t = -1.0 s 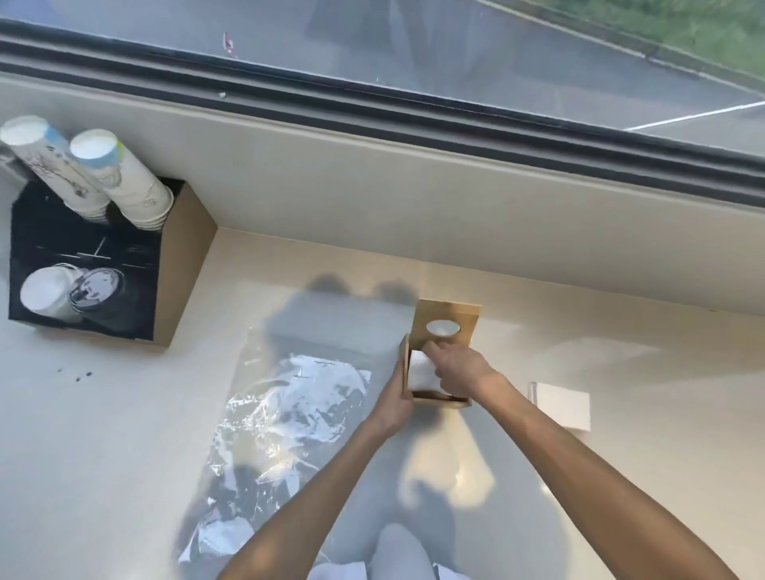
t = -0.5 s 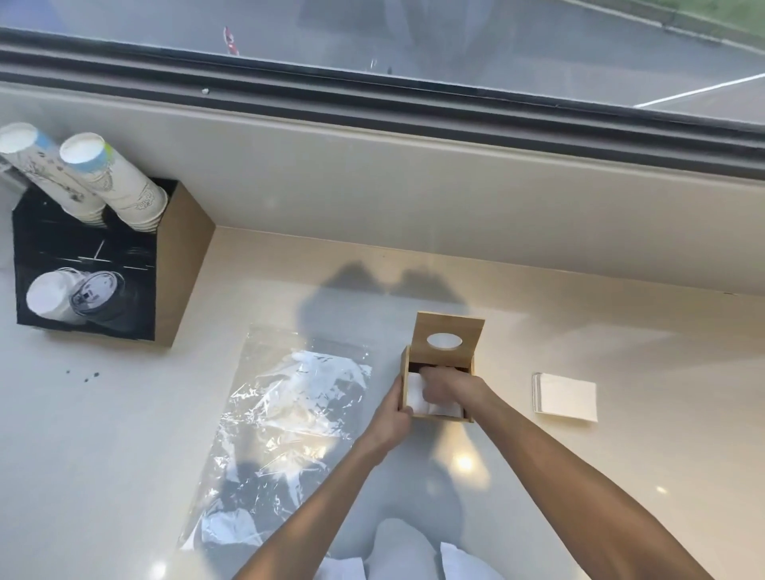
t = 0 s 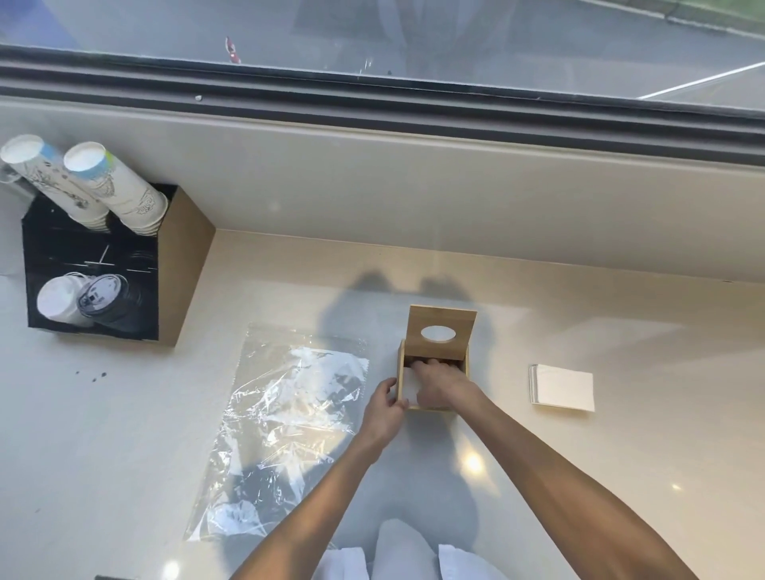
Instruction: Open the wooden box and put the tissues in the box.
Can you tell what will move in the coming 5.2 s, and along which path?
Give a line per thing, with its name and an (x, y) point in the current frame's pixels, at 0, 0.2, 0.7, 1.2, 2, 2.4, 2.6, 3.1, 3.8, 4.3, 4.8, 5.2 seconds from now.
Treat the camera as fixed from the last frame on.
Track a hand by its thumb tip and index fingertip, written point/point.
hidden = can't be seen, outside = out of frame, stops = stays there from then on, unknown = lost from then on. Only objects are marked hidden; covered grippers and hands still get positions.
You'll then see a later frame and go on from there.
stack of white tissues: (562, 387) (562, 387) (562, 387) (563, 388) (556, 402) (563, 359) (468, 345) (425, 386) (420, 389) (435, 396) (445, 392) (445, 392)
left hand: (403, 400)/(395, 378) (404, 399)/(395, 379) (503, 389)/(519, 378) (557, 391)/(536, 362) (542, 408)/(549, 391) (457, 381)/(478, 354) (399, 380)/(393, 357) (403, 389)/(416, 372) (402, 394)/(415, 385) (411, 386)/(399, 356) (413, 320)/(430, 338) (414, 400)/(394, 367)
right hand: (418, 393)/(412, 368) (424, 392)/(415, 368) (597, 386)/(589, 373) (589, 405)/(585, 381) (583, 416)/(569, 395) (581, 354)/(567, 336) (490, 342)/(470, 319) (440, 383)/(419, 364) (427, 390)/(422, 374) (457, 387)/(432, 371) (492, 322)/(462, 343) (472, 402)/(492, 365)

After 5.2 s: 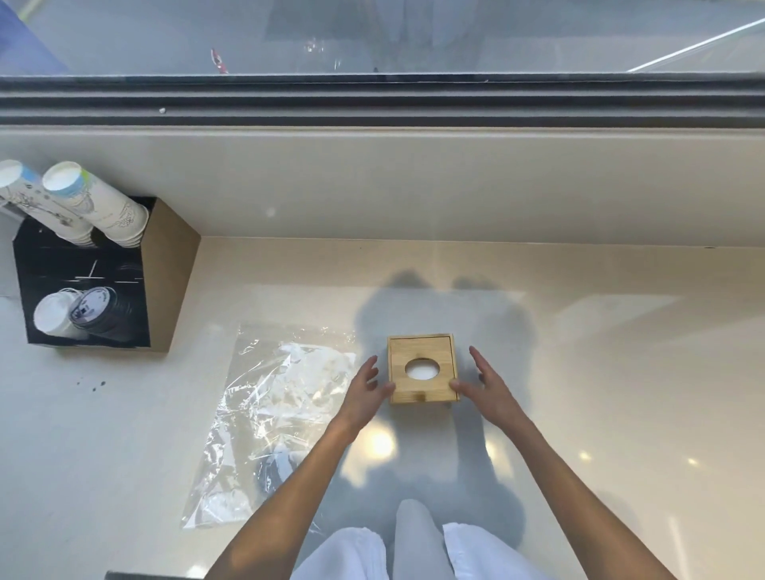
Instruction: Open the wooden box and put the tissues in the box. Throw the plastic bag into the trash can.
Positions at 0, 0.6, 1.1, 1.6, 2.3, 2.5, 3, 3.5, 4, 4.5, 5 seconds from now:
wooden tissue box: (422, 370) (421, 271) (422, 289) (421, 293) (421, 293) (421, 293) (421, 293) (421, 293) hidden hidden hidden
stack of white tissues: (422, 372) (422, 269) (422, 285) (422, 285) hidden hidden hidden hidden hidden hidden hidden
clear plastic bag: (277, 425) (277, 425) (277, 425) (273, 437) (409, 457) outside outside outside outside (258, 558) (261, 557)
left hand: (395, 386)/(377, 356) (394, 288)/(406, 260) (363, 271)/(361, 260) (230, 481)/(218, 476) (276, 557)/(300, 442) outside outside outside outside outside outside
right hand: (452, 384)/(472, 348) (448, 284)/(444, 241) (446, 273)/(459, 261) (309, 478)/(310, 484) (495, 518)/(471, 475) outside outside outside outside/(261, 574) (277, 551)/(281, 546) (272, 566)/(273, 572)

